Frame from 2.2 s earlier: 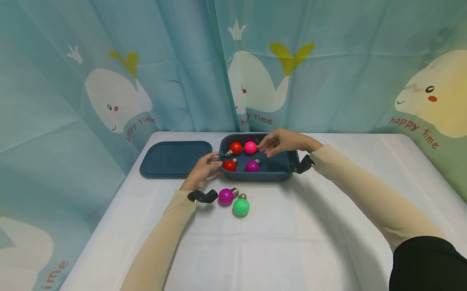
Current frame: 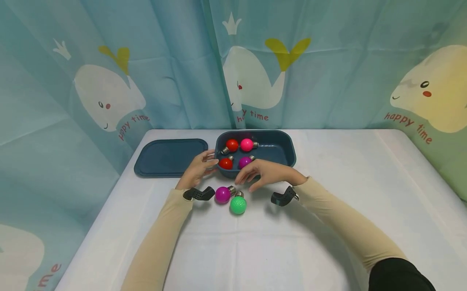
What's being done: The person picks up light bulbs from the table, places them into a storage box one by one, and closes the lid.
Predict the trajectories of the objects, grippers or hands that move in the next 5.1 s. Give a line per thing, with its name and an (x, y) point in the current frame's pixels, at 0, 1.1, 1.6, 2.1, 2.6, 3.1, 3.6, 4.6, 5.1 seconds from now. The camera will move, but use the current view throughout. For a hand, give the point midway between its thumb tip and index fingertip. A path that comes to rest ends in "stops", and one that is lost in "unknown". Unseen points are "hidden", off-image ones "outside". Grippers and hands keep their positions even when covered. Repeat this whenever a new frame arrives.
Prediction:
right hand: (243, 189) (241, 199) (242, 201) (243, 201) (244, 201) (244, 202) (245, 201) (243, 201) (241, 202)

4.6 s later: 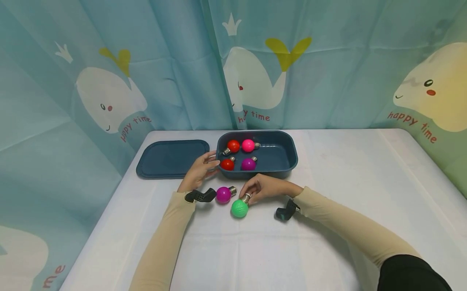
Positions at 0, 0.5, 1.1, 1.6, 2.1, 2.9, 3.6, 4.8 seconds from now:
green light bulb: (240, 208) (240, 208) (241, 207) (244, 205) (252, 200) (264, 191) (267, 174) (259, 141)
right hand: (244, 202) (243, 203) (245, 202) (249, 200) (257, 197) (271, 187) (274, 170) (266, 137)

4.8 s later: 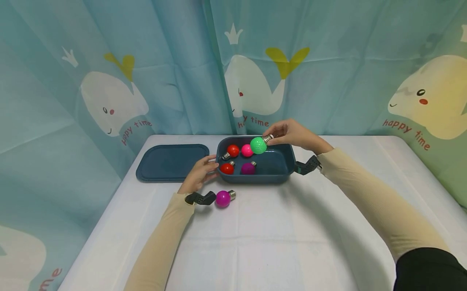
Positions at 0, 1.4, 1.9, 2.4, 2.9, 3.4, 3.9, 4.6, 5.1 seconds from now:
green light bulb: (259, 145) (245, 148) (244, 150) (243, 155) (243, 157) (245, 160) (249, 160) stops
right hand: (265, 141) (250, 145) (249, 148) (248, 152) (248, 153) (250, 156) (255, 157) stops

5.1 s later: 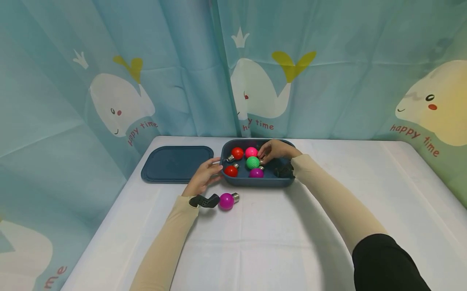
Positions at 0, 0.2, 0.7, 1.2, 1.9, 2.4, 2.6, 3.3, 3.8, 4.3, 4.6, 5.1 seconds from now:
right hand: (261, 160) (261, 158) (265, 154) (266, 154) (252, 176) (243, 190) (240, 193) (235, 197) (233, 200) (235, 201) stops

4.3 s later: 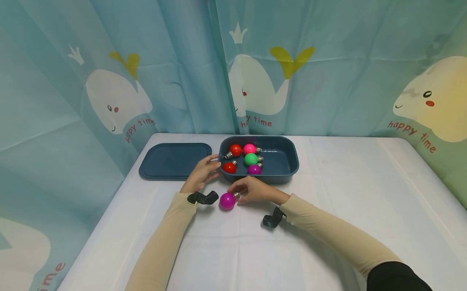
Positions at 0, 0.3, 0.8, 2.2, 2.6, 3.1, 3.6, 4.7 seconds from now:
purple light bulb: (228, 200) (228, 201) (228, 202) (228, 209) (233, 206) (246, 196) (258, 173) (257, 144)
right hand: (233, 198) (233, 199) (233, 201) (232, 204) (237, 203) (251, 192) (262, 169) (261, 141)

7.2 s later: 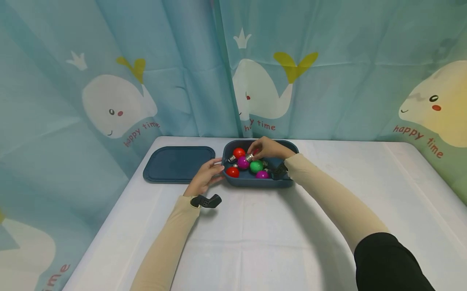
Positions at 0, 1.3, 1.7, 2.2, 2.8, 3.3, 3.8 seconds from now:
left hand: (223, 163) (223, 164) (223, 163) (223, 164) (223, 163) (218, 160) (203, 149)
right hand: (251, 158) (256, 152) (258, 150) (263, 145) (265, 144) (263, 144) (250, 141)

